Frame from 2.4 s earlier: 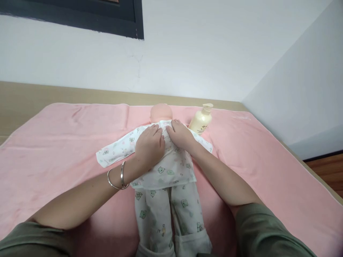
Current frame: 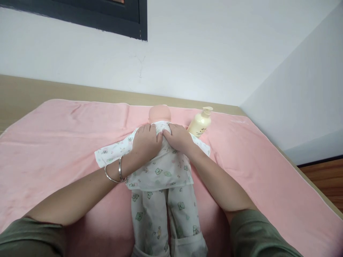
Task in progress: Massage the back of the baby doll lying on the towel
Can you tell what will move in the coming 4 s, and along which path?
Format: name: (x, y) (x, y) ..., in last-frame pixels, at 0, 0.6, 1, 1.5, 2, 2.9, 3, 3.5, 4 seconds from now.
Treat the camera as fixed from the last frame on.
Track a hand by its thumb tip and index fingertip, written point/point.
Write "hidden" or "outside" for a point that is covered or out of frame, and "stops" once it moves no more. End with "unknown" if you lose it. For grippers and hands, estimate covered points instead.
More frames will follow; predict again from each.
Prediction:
right hand: (165, 129)/(166, 134) (165, 129)/(167, 129) (163, 132)/(164, 129) (164, 128)/(167, 129) (165, 126)/(168, 130) (165, 129)/(166, 130) (163, 133)/(163, 129) (165, 128)/(165, 124) (164, 129)/(166, 124)

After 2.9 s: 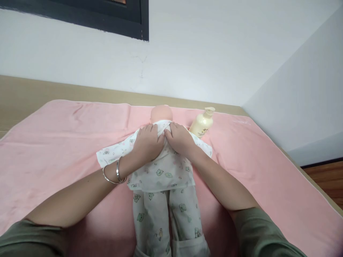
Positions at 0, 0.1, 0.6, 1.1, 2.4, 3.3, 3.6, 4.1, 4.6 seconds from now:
left hand: (161, 132)/(159, 134) (159, 129)/(157, 133) (158, 128)/(156, 132) (158, 129)/(155, 132) (163, 137)/(161, 131) (158, 131)/(158, 135) (158, 130)/(156, 133) (157, 128)/(156, 133) (157, 132)/(158, 125)
right hand: (167, 129)/(167, 130) (164, 134)/(164, 129) (166, 129)/(167, 125) (166, 129)/(167, 125) (166, 126)/(168, 126) (163, 134)/(164, 128) (164, 131)/(163, 129) (162, 136)/(163, 127) (167, 127)/(171, 120)

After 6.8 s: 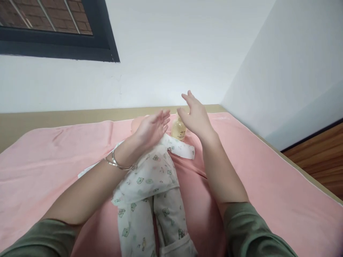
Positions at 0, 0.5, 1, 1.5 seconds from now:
left hand: (163, 109)/(170, 109) (165, 101)/(178, 103) (128, 111)/(142, 112) (93, 115)/(119, 105)
right hand: (179, 110)/(179, 93) (172, 114)/(172, 113) (169, 114)/(172, 112) (167, 115)/(169, 113)

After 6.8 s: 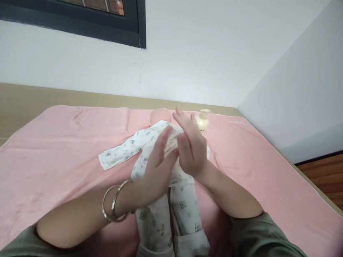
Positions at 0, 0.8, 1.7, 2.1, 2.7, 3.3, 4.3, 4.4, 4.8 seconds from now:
left hand: (169, 141)/(163, 122) (155, 134)/(156, 128) (156, 134)/(159, 131) (155, 134)/(160, 132) (155, 135)/(155, 126) (160, 135)/(160, 138) (161, 137)/(161, 138) (163, 140)/(163, 138) (157, 134)/(157, 140)
right hand: (176, 135)/(165, 116) (164, 136)/(167, 125) (162, 138)/(156, 129) (160, 145)/(153, 132) (162, 141)/(156, 132) (166, 135)/(168, 128) (166, 133)/(167, 131) (167, 130)/(168, 129) (164, 140)/(164, 130)

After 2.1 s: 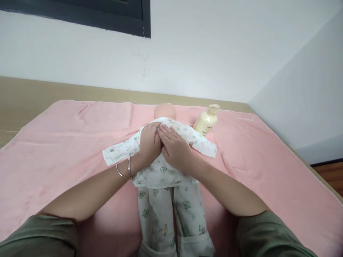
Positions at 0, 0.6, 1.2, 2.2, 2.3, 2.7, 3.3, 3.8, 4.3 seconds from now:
left hand: (158, 130)/(164, 128) (159, 131)/(159, 122) (164, 132)/(164, 135) (165, 134)/(165, 135) (167, 137)/(167, 135) (161, 131)/(161, 137) (162, 131)/(162, 135) (166, 136)/(166, 132) (162, 130)/(161, 134)
right hand: (164, 142)/(157, 129) (166, 139)/(160, 128) (170, 132)/(173, 124) (171, 129)/(171, 128) (171, 127)/(172, 126) (168, 137)/(168, 127) (171, 130)/(171, 131) (171, 129)/(172, 125) (168, 135)/(167, 130)

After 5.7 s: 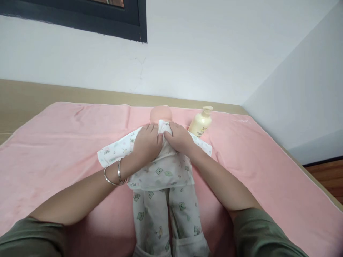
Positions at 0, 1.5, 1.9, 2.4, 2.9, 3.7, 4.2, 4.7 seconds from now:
left hand: (160, 133)/(159, 130) (160, 134)/(160, 133) (158, 129)/(156, 133) (159, 132)/(158, 136) (158, 135)/(161, 138) (160, 133)/(161, 131) (157, 130)/(157, 126) (155, 132)/(158, 125)
right hand: (166, 131)/(166, 129) (166, 130)/(167, 122) (163, 135)/(161, 131) (166, 133)/(165, 135) (165, 130)/(167, 127) (166, 129)/(167, 127) (165, 129)/(167, 123) (169, 130)/(168, 113)

